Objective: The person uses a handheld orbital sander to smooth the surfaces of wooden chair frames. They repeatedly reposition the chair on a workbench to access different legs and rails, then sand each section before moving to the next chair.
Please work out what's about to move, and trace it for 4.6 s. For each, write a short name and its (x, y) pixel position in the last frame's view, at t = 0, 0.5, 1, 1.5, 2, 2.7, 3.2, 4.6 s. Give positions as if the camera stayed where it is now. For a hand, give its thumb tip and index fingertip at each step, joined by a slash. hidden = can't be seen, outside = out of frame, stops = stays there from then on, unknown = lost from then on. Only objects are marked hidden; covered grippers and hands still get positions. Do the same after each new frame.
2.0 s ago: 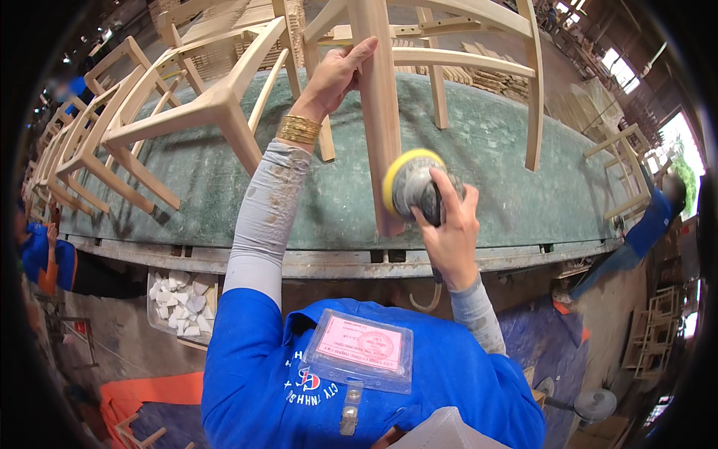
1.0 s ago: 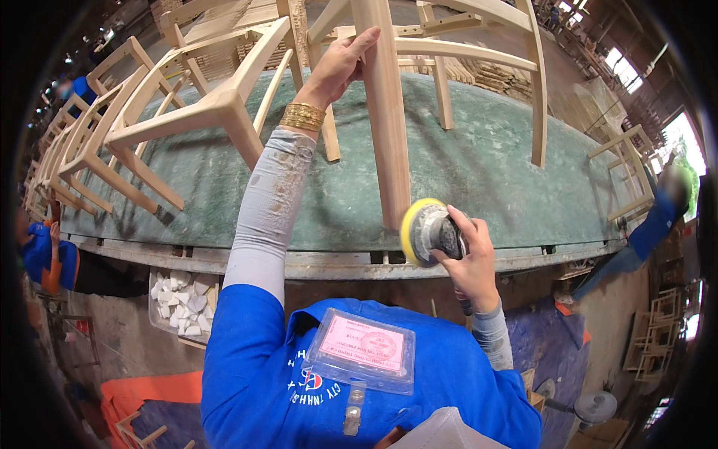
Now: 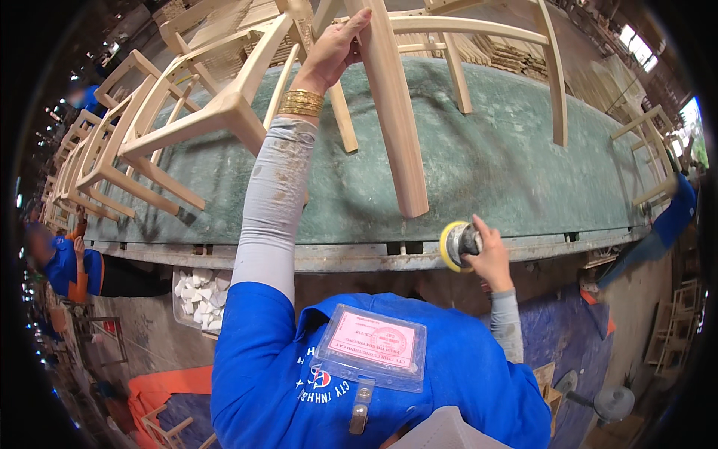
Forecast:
orbital sander with yellow pad: (460, 246) (444, 216) (443, 211) (443, 211) (443, 211) (445, 212) (436, 211) (454, 232)
light wooden chair frame: (426, 39) (423, 27) (425, 32) (481, 53) (482, 16) (480, 20) (489, 33) (489, 42)
left hand: (364, 14)/(379, 26) (370, 13)/(383, 32) (351, 104)/(344, 105) (373, 111)/(368, 114) (376, 104)/(363, 96) (378, 78)/(364, 68) (372, 80)/(358, 75) (387, 77)/(373, 73)
right hand: (465, 255)/(473, 215) (443, 212)/(454, 191) (410, 206)/(430, 182) (464, 239)/(486, 228) (565, 189)/(562, 189) (441, 212)/(452, 188) (443, 214)/(442, 189) (456, 246)/(479, 218)

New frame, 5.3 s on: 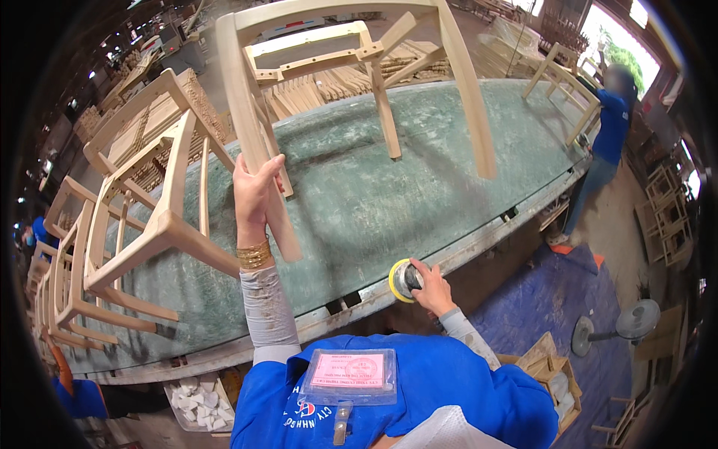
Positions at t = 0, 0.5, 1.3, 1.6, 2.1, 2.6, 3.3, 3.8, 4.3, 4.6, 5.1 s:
orbital sander with yellow pad: (406, 281) (394, 273) (395, 237) (368, 273) (353, 302) hidden hidden (263, 152) (211, 59) (218, 70) (230, 81)
light wooden chair frame: (331, 73) (317, 77) (301, 95) (293, 104) (280, 109) (269, 106) (272, 111) (269, 117) (260, 121) stops
left hand: (281, 156)/(266, 153) (263, 153)/(272, 158) (263, 153)/(281, 140) (270, 151)/(285, 141) (270, 150)/(301, 146) (264, 160)/(304, 151) (310, 199)/(326, 176) (313, 201)/(319, 174) (306, 204)/(308, 174) (309, 206)/(313, 177) (307, 197)/(310, 170)
right hand: (415, 293)/(414, 260) (403, 287)/(400, 254) (399, 254)/(403, 216) (374, 286)/(366, 252) (358, 313)/(345, 283) (328, 289)/(321, 268) (348, 304)/(341, 281) (281, 181)/(222, 126) (220, 57)/(206, 60) (221, 66)/(211, 69) (226, 74)/(214, 73)

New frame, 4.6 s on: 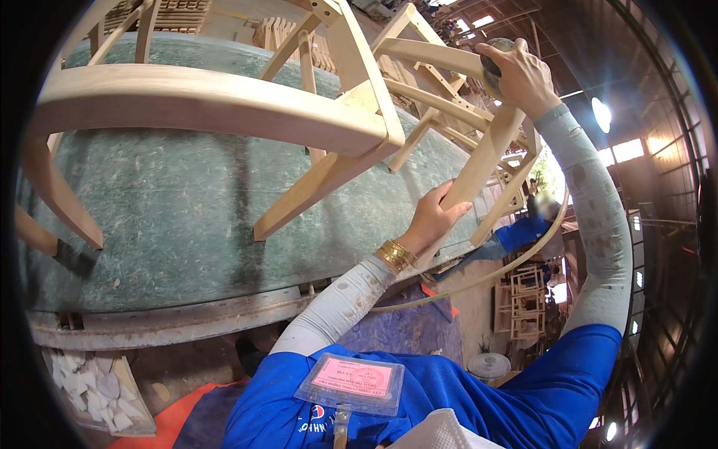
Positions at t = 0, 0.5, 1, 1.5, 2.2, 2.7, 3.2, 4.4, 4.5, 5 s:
orbital sander with yellow pad: (499, 67) (496, 82) (492, 66) (576, 103) (372, 280) (334, 255) (330, 247) (370, 224) (400, 221) (442, 222)
light wooden chair frame: (462, 118) (464, 118) (467, 119) (470, 123) (471, 133) (491, 150) (475, 139) (463, 134) (461, 132) (469, 137)
left hand: (469, 205)/(463, 183) (469, 199)/(462, 176) (468, 200)/(461, 183) (467, 196)/(462, 177) (437, 162)/(456, 173) (445, 205)/(431, 178) (430, 212)/(420, 183) (431, 197)/(429, 169) (431, 194)/(427, 163) (428, 217)/(418, 192)
right hand: (502, 68)/(480, 45) (497, 75)/(478, 50) (486, 63)/(468, 39) (582, 104)/(587, 70) (373, 288)/(380, 256) (324, 252)/(327, 231) (325, 252)/(322, 231) (358, 234)/(367, 208) (388, 223)/(401, 202) (477, 215)/(484, 213)

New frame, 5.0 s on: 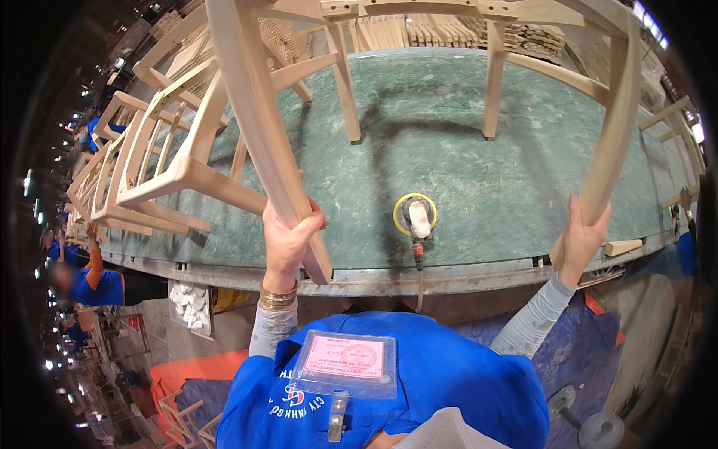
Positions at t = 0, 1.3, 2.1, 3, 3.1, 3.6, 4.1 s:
orbital sander with yellow pad: (416, 216) (337, 81) (343, 84) (347, 74) (356, 91) (370, 212) (379, 214)
light wooden chair frame: (415, 45) (362, 27) (361, 23) (368, 19) (387, 16) (432, 29) (441, 37)
left hand: (320, 213)/(303, 180) (317, 154)/(303, 140) (314, 153)/(301, 132) (318, 143)/(304, 129) (320, 136)/(308, 127) (312, 149)/(305, 136) (304, 126)/(303, 120)
right hand: (575, 196)/(596, 191) (339, 103)/(329, 80) (343, 101)/(331, 82) (348, 93)/(338, 75) (353, 102)/(344, 83) (364, 220)/(355, 199) (365, 228)/(363, 200)

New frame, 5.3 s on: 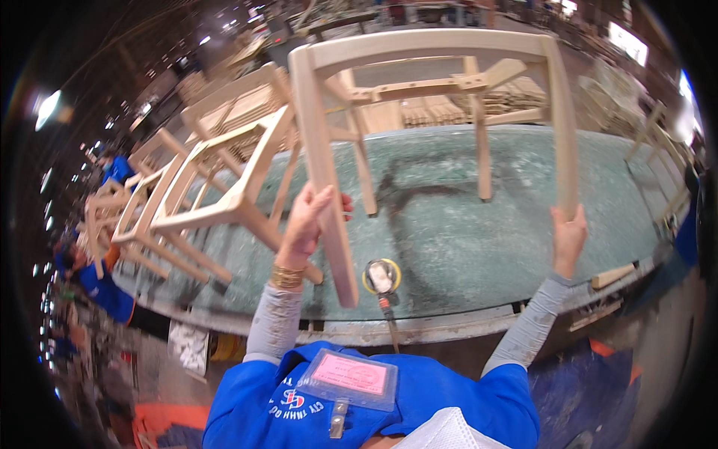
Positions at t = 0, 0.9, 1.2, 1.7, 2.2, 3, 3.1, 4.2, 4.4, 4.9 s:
orbital sander with yellow pad: (381, 277) (381, 277) (381, 277) (381, 277) (381, 277) (394, 269) (391, 271) (455, 188) (457, 140) (467, 130)
light wooden chair frame: (424, 101) (420, 91) (450, 117) (504, 116) (515, 129) (501, 115) (501, 116) (360, 125) (363, 117) (376, 101)
left hand: (330, 191)/(332, 187) (352, 171)/(342, 160) (373, 232)/(359, 214) (480, 194)/(462, 182) (503, 209)/(484, 194) (468, 146)/(456, 140) (471, 145)/(457, 140) (343, 200)/(333, 182) (338, 207)/(335, 188) (319, 229)/(326, 181)
right hand: (552, 207)/(567, 205) (560, 204)/(576, 201) (561, 233)/(577, 231) (568, 217)/(589, 212) (534, 261)/(544, 255) (363, 292)/(379, 261) (363, 283)/(369, 257) (464, 214)/(446, 191) (452, 152)/(441, 144) (457, 138)/(454, 135)

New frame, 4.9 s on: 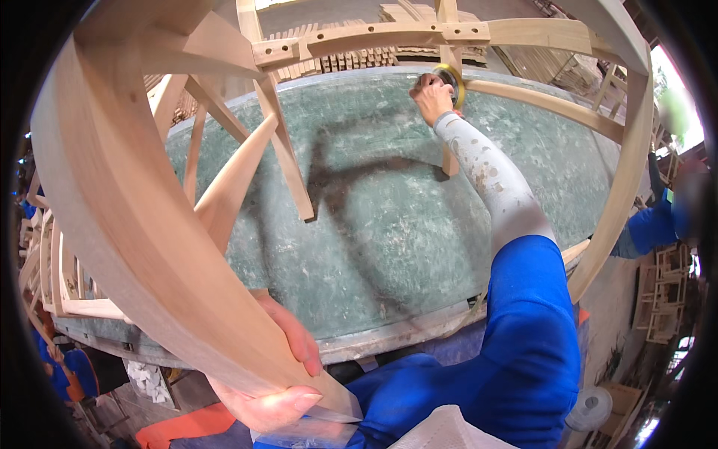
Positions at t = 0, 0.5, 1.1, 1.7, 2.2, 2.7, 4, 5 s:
orbital sander with yellow pad: (442, 88) (449, 78) (450, 79) (444, 144) (433, 241) (463, 252) hidden (346, 303)
light wooden chair frame: (348, 73) (340, 68) (335, 66) (350, 68) (373, 84) (392, 78) (444, 102) (515, 139)
left hand: (298, 396)/(271, 310) (307, 399)/(276, 315) (307, 393)/(269, 311) (299, 374)/(258, 293) (241, 290)/(230, 224) (238, 267)/(238, 231) (410, 371)/(387, 335) (245, 306)/(230, 310)
right hand: (423, 94)/(418, 88) (427, 88)/(427, 83) (428, 87)/(426, 80) (420, 147)/(414, 139) (436, 245)/(436, 215) (460, 259)/(482, 234) (580, 238)/(588, 238) (396, 316)/(387, 310)

